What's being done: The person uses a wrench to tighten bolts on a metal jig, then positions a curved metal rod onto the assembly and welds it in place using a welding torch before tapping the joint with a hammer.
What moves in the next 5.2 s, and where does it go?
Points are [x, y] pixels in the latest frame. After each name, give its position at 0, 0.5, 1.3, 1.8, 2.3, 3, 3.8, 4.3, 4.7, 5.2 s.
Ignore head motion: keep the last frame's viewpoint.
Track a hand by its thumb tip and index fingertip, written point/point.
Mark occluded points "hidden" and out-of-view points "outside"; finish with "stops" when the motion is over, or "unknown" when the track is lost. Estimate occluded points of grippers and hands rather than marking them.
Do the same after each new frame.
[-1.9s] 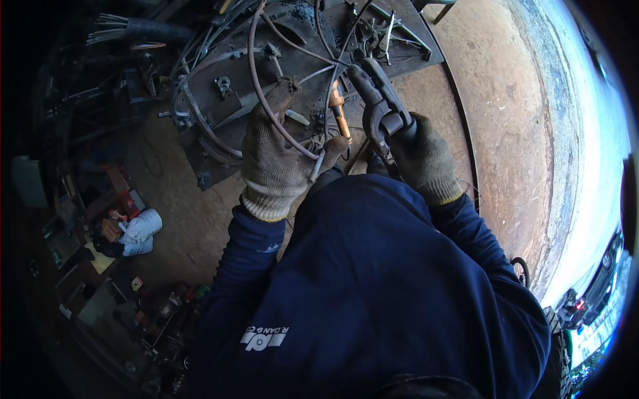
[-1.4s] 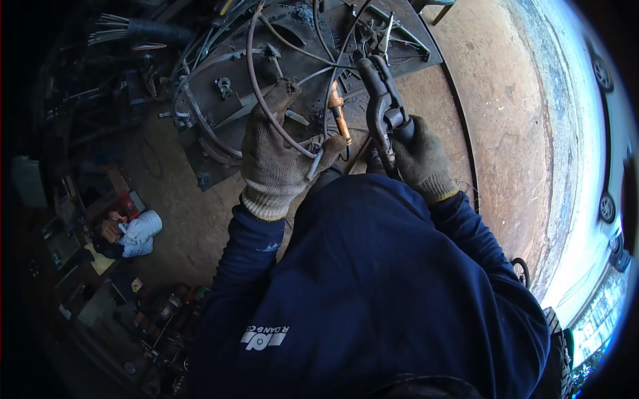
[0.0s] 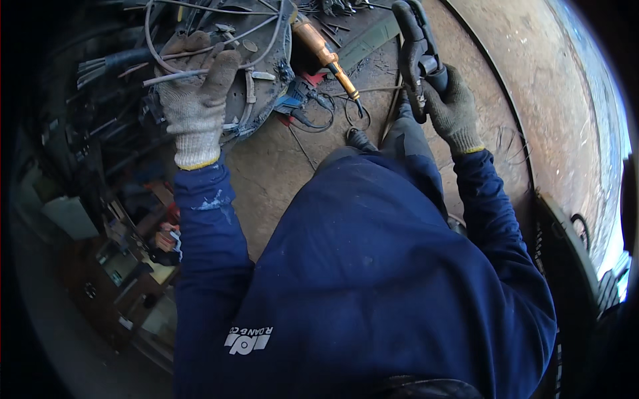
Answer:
black welding electrode holder: [419, 55] [427, 74] outside outside outside outside outside [378, 35] [372, 42] [368, 43]
left hand: [238, 54]/[193, 36] [254, 65]/[207, 51] [271, 79]/[212, 66] [270, 74]/[217, 59] [273, 70]/[215, 60] [269, 68]/[221, 58] [269, 61]/[223, 53] [291, 66]/[225, 51] [299, 67]/[226, 47] [298, 68]/[220, 50]
right hand: [417, 82]/[430, 67] [425, 100]/[436, 87] outside outside outside outside outside [391, 65]/[393, 32] [386, 69]/[387, 35] [381, 69]/[379, 35]

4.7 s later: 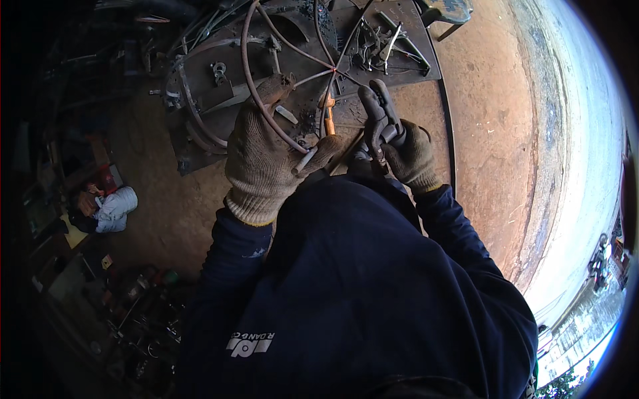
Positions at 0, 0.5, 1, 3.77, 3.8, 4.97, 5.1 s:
curved metal rod frame with spokes: [296, 63] [294, 66] [296, 65] [311, 57] stops
black welding electrode holder: [381, 120] [378, 120] [387, 115] [388, 106] stops
left hand: [343, 147]/[287, 83] [338, 142]/[282, 85] [347, 148]/[287, 83] [355, 137]/[296, 74] [355, 137]/[296, 74] [356, 130]/[309, 63] [353, 129]/[300, 67]
right hand: [381, 148]/[395, 119] [378, 147]/[390, 118] [385, 144]/[398, 121] [388, 135]/[399, 113] [388, 135]/[399, 113] [392, 128]/[400, 109] [389, 129]/[398, 109]

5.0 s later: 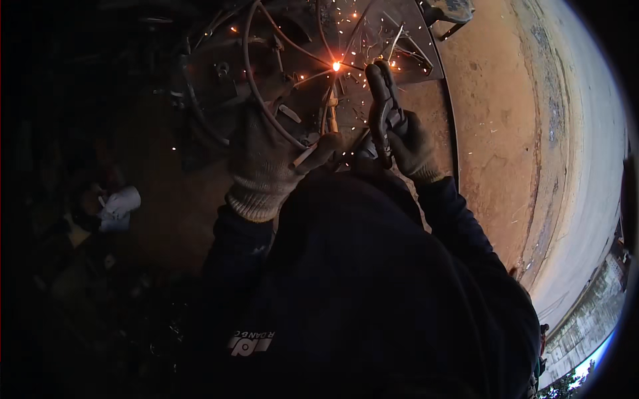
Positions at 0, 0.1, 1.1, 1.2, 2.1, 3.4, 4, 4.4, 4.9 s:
curved metal rod frame with spokes: [298, 62] [294, 62] [268, 86] [265, 88] [276, 78] [279, 74] [270, 78] [270, 78] [260, 85]
black welding electrode holder: [384, 105] [380, 105] [372, 115] [370, 116] [369, 114] [373, 109] [366, 114] [365, 113] [370, 112]
left hand: [344, 139]/[292, 74] [340, 138]/[283, 78] [320, 168]/[265, 107] [322, 169]/[266, 107] [323, 154]/[253, 99] [319, 156]/[264, 100] [317, 155]/[261, 95] [317, 158]/[260, 101] [310, 159]/[241, 92]
right hand: [385, 133]/[394, 113] [383, 134]/[392, 113] [372, 143]/[381, 122] [372, 143]/[382, 122] [371, 142]/[375, 125] [371, 140]/[371, 131] [367, 143]/[378, 124] [366, 145]/[370, 129] [368, 142]/[374, 123]

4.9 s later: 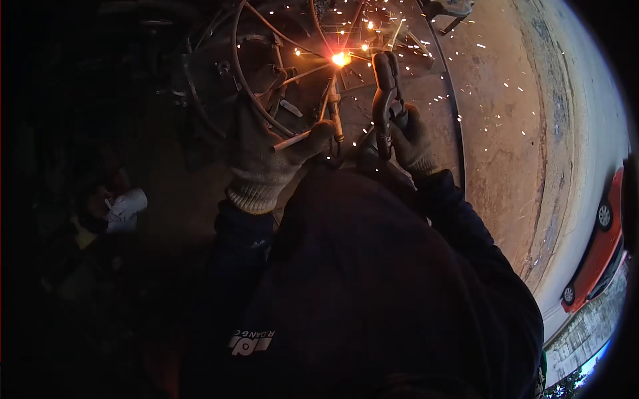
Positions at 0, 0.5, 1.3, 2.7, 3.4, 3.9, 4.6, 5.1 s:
curved metal rod frame with spokes: [290, 57] [300, 50] [294, 53] [299, 47] [308, 40] [310, 28] [302, 35] [300, 32]
black welding electrode holder: [387, 97] [382, 98] [377, 97] [381, 95] [484, 22] hidden hidden hidden
left hand: [336, 130]/[270, 63] [342, 121]/[292, 64] [338, 126]/[274, 75] [333, 125]/[264, 71] [340, 119]/[284, 64] [334, 112]/[280, 63] [337, 111]/[284, 65] [330, 113]/[271, 69]
right hand: [386, 125]/[391, 108] [382, 125]/[391, 109] [378, 122]/[378, 111] [385, 122]/[378, 117] [484, 44]/[478, 33] unknown

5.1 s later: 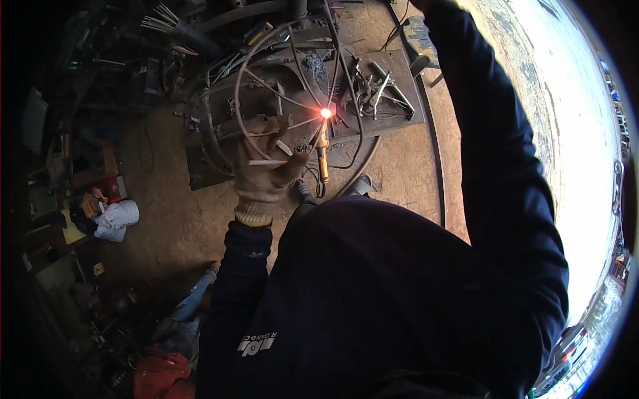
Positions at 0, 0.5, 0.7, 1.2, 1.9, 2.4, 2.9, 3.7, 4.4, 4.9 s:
curved metal rod frame with spokes: [286, 95] [161, 127] [127, 172] [139, 192] [146, 194] [150, 196] [148, 191] [88, 170] [58, 103] [64, 63]
metal ball-peen hammer: hidden hidden hidden hidden hidden hidden [276, 16] [142, 136] [162, 82] [140, 71]
left hand: [301, 160]/[262, 121] [143, 201]/[136, 177] [135, 220]/[125, 212] [140, 221]/[137, 217] [150, 219]/[144, 216] [152, 221]/[148, 218] [150, 211]/[146, 207] [98, 190]/[93, 186] [63, 116]/[60, 115] [64, 72]/[63, 68]
right hand: outside [395, 171]/[398, 183] [387, 188]/[393, 194] [325, 49]/[326, 41] [326, 45]/[329, 38] [305, 36]/[311, 28] [280, 1]/outside [146, 166]/[152, 155] [158, 100]/[167, 99] [134, 87]/[143, 83]

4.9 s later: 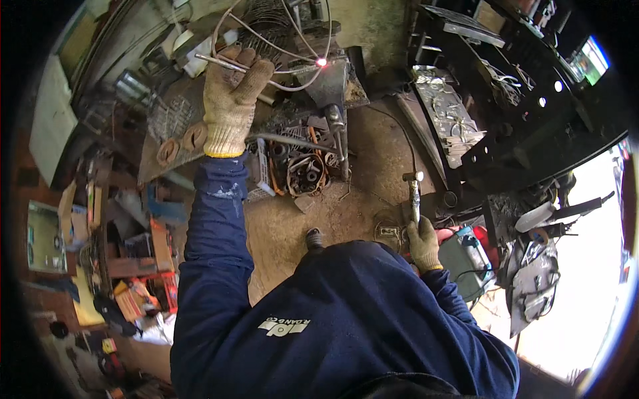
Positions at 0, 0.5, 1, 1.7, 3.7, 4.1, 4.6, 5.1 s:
curved metal rod frame with spokes: [272, 40] [270, 30] [266, 20] [266, 23] [268, 28] stops
metal ball-peen hammer: [415, 199] [381, 95] [348, 71] [350, 71] [356, 74] [348, 75] [354, 68] [356, 75]
left hand: [267, 68]/[243, 54] [279, 54]/[256, 35] [295, 52]/[260, 37] [302, 57]/[262, 41] [298, 61]/[265, 41] [296, 63]/[266, 44] stops
right hand: [409, 222]/[412, 218] [379, 136]/[388, 115] [351, 107]/[367, 83] [348, 107]/[365, 85] [353, 109]/[370, 85] [350, 109]/[368, 87] [350, 105]/[367, 81] [356, 108]/[373, 86]

